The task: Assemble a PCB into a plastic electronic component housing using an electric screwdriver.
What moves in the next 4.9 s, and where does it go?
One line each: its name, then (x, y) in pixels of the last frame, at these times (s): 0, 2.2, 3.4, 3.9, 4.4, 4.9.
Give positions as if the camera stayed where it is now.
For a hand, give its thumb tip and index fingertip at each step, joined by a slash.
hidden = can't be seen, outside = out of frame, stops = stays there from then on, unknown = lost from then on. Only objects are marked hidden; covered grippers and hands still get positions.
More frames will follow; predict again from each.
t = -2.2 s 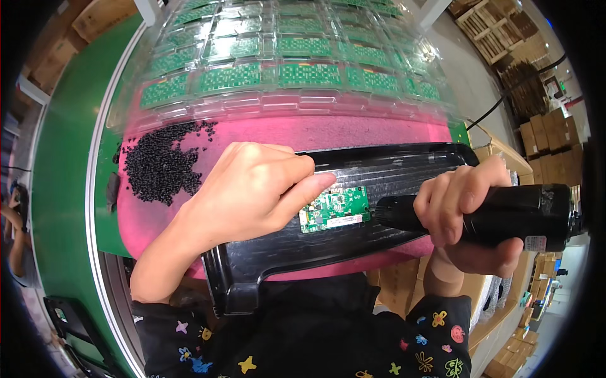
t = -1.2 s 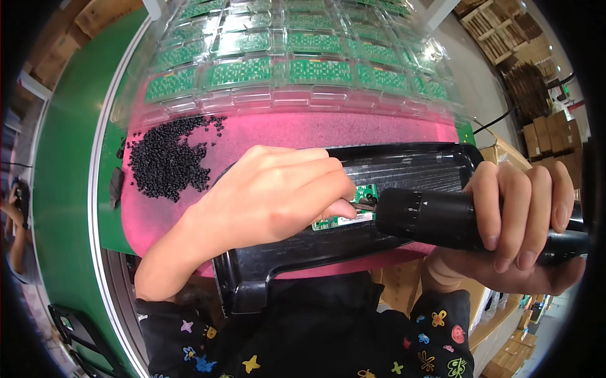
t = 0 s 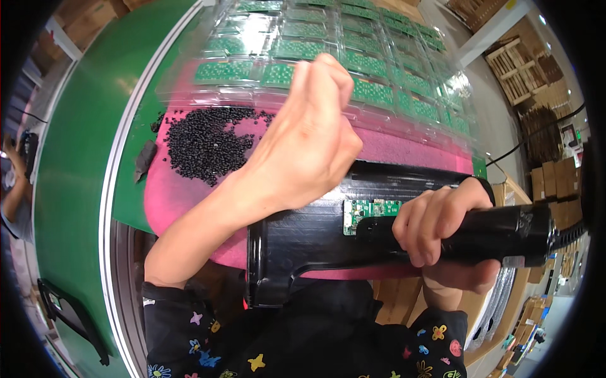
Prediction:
black electric screwdriver: (464, 233) (428, 102) stops
black plastic housing: hidden (499, 271) (493, 267) (521, 279) hidden hidden
clear bubble wrap sheet: hidden (499, 266) (491, 268) (505, 301) (546, 260) (541, 276)
left hand: (345, 126)/(342, 100) (65, 189)/(66, 163) unknown
right hand: (502, 286)/(451, 221) (495, 272)/(500, 271) (482, 278)/(481, 278) (529, 283)/(535, 282) unknown

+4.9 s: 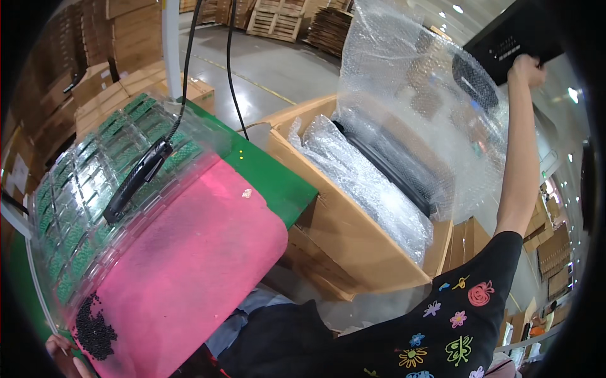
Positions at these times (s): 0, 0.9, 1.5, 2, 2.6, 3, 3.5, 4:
black plastic housing: (507, 49) (225, 241) (183, 274) (189, 276) stops
green circuit board: hidden hidden (80, 143) (71, 145) (96, 267) (156, 286) stops
clear bubble wrap sheet: (417, 113) (350, 168) stops
right hand: (532, 51)/(530, 54) (264, 217)/(261, 206) (103, 174)/(92, 164) (88, 150)/(72, 125) (128, 266)/(108, 212) (191, 277)/(166, 255) (194, 275)/(164, 255) (192, 261)/(167, 241)

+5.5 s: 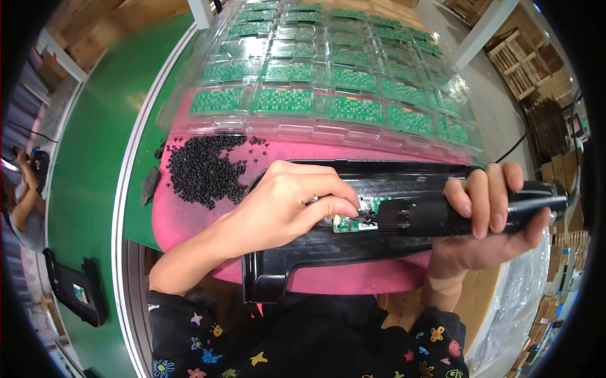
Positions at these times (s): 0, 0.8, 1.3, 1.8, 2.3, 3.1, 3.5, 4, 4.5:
black electric screwdriver: (464, 212) (460, 226) (460, 221) (479, 181) (472, 168) (470, 179) (453, 224) (435, 202) (434, 202)
left hand: (347, 209)/(350, 201) (343, 238)/(340, 220) (344, 242)/(353, 222) (337, 210)/(341, 203) (326, 218)/(333, 214) (334, 222)/(338, 212) (343, 219)/(345, 207) (324, 206)/(331, 198) (329, 204)/(333, 196)
right hand: (549, 210)/(520, 183) (550, 251)/(519, 207) (540, 246)/(510, 213) (536, 186)/(491, 159) (512, 163)/(463, 151) (521, 174)/(478, 157) (559, 269)/(524, 203) (550, 243)/(501, 181) (540, 236)/(493, 177)

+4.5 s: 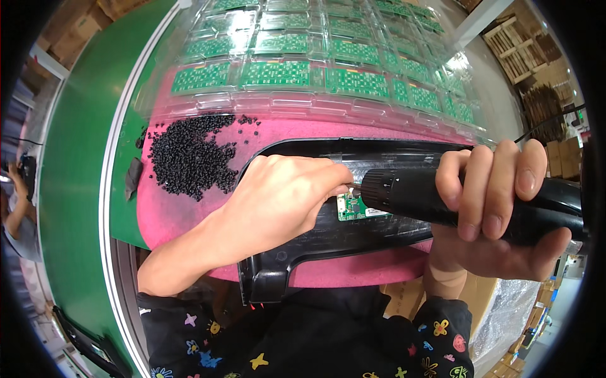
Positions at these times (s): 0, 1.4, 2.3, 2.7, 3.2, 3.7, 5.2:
black electric screwdriver: (469, 201) (470, 169) (475, 205) (474, 181) (467, 143) (477, 198) (470, 215)
left hand: (334, 190)/(338, 181) (333, 170)/(315, 172) (335, 195)/(332, 183) (326, 169)/(315, 168) (324, 180)/(325, 172) (342, 198)/(341, 184) (336, 202)/(344, 184)
right hand: (567, 249)/(530, 179) (524, 177)/(446, 139) (572, 247)/(546, 190) (531, 203)/(463, 149) (458, 153)/(404, 131) (567, 239)/(532, 184) (514, 303)/(473, 211)

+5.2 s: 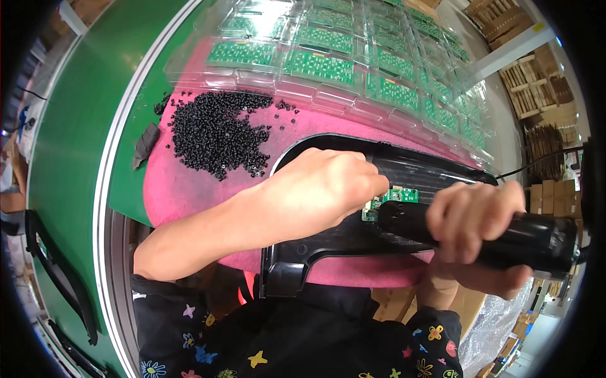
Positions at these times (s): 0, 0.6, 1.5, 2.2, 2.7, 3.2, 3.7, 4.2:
black electric screwdriver: (473, 232) (507, 236) (509, 212) (479, 155) (474, 120) stops
black plastic housing: (386, 208) (386, 208) (386, 208) (394, 225) (426, 223) hidden hidden hidden
green circuit board: (390, 201) (390, 201) (390, 201) (395, 225) (385, 240) hidden hidden hidden
black plastic housing: hidden hidden hidden hidden hidden (494, 272) (491, 273) (527, 311)
clear bubble wrap sheet: (494, 321) (494, 321) (494, 321) (494, 321) (494, 321) (494, 321) (517, 343) hidden
left hand: (363, 201)/(375, 186) (380, 211)/(400, 192) (327, 127)/(350, 104) (351, 176)/(342, 159) (277, 212)/(299, 192) (49, 221)/(48, 196) (58, 161)/(44, 158) (49, 179)/(36, 160)
right hand: (530, 291)/(501, 220) (553, 293)/(542, 239) (541, 244)/(510, 205) (515, 134)/(504, 133) (513, 229)/(533, 210) (474, 290)/(487, 286) (477, 291)/(484, 295) (532, 320)/(533, 330)

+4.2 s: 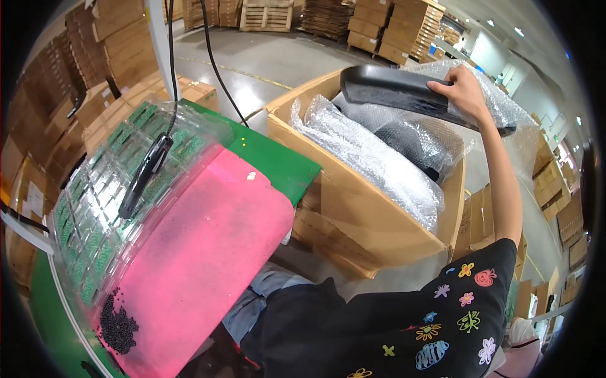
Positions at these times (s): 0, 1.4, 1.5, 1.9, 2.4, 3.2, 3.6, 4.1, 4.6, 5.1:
black plastic housing: (421, 96) (239, 271) (232, 269) (205, 273) stops
green circuit board: hidden (50, 223) (50, 223) (50, 223) (58, 209) (84, 263) (103, 261) (180, 278) (184, 278) (179, 282)
clear bubble wrap sheet: (483, 99) (369, 163) stops
right hand: (433, 89)/(453, 86) (299, 251)/(253, 247) (280, 248)/(245, 252) (166, 260)/(161, 247) (82, 228)/(62, 212) (77, 258)/(68, 227) (111, 244)/(101, 195) (222, 262)/(193, 245) (224, 264)/(196, 248) (227, 262)/(192, 238)

